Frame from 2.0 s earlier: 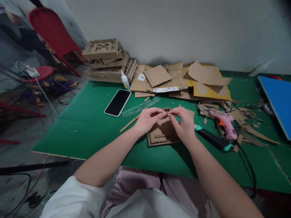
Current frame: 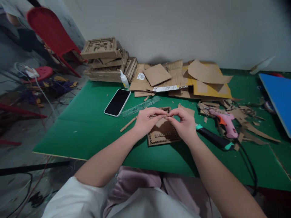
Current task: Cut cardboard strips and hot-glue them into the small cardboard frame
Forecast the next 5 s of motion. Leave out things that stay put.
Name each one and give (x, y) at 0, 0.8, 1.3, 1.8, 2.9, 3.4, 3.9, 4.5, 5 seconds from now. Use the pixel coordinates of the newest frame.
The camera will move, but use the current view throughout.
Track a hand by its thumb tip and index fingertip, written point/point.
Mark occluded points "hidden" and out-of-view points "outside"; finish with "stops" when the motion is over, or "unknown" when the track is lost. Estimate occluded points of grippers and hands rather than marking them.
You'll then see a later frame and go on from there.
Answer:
left hand: (165, 115)/(167, 115) (166, 116)/(161, 109) (166, 112)/(164, 110) (165, 115)/(165, 114) (167, 117)/(171, 116) (165, 121)/(171, 120) (167, 118)/(166, 118) (166, 114)/(165, 114) (168, 115)/(169, 112)
right hand: (167, 116)/(168, 117) (168, 117)/(162, 115) (170, 115)/(167, 113) (168, 115)/(167, 115) (167, 117)/(171, 117) (166, 119)/(172, 118) (166, 119)/(170, 121) (167, 115)/(165, 116) (170, 114)/(169, 115)

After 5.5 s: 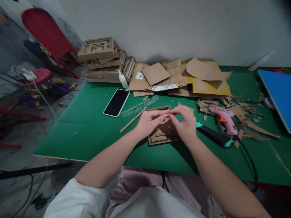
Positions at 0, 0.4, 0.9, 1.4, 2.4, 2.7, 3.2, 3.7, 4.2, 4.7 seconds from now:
left hand: (168, 115)/(170, 111) (167, 114)/(170, 111) (167, 116)/(169, 115) (168, 117)/(168, 117) (167, 115)/(166, 112) (167, 115)/(167, 113) (168, 115)/(167, 113) (170, 117)/(170, 114) (171, 118)/(170, 117) (166, 115)/(163, 106)
right hand: (169, 113)/(170, 114) (169, 113)/(171, 115) (168, 114)/(171, 117) (166, 116)/(172, 118) (170, 112)/(168, 111) (169, 113)/(169, 112) (169, 113)/(171, 114) (170, 113)/(172, 116) (168, 116)/(171, 119) (168, 116)/(164, 112)

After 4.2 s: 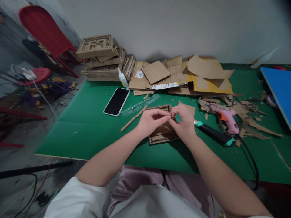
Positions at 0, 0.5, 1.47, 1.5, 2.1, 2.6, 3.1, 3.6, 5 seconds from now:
small cardboard strip: (170, 117) (166, 111) (167, 113) stops
left hand: (171, 117)/(170, 116) (167, 114)/(163, 105) (168, 114)/(165, 113) (168, 114)/(165, 113) (166, 114)/(163, 112) (166, 113)/(164, 112) (166, 112)/(163, 111) (165, 110)/(163, 110) (167, 114)/(162, 111)
right hand: (169, 115)/(172, 118) (169, 115)/(164, 111) (171, 114)/(168, 114) (170, 114)/(169, 114) (169, 115)/(166, 111) (170, 116)/(167, 112) (177, 112)/(175, 112) (191, 102)/(190, 95) (168, 116)/(166, 115)

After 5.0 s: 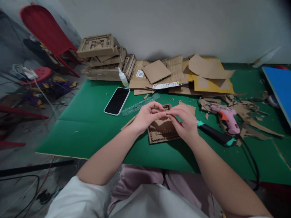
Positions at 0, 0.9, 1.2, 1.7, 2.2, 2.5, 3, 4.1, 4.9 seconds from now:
left hand: (167, 114)/(163, 110) (167, 113)/(165, 113) (168, 114)/(165, 113) (167, 113)/(166, 111) (167, 113)/(165, 111) (168, 113)/(165, 112) (165, 108)/(161, 109) (166, 112)/(160, 109) (167, 112)/(161, 111)
right hand: (169, 116)/(166, 115) (171, 114)/(169, 114) (167, 117)/(167, 114) (172, 115)/(172, 117) (169, 116)/(168, 115) (171, 116)/(171, 117) (183, 106)/(181, 101) (169, 115)/(165, 113) (168, 115)/(166, 113)

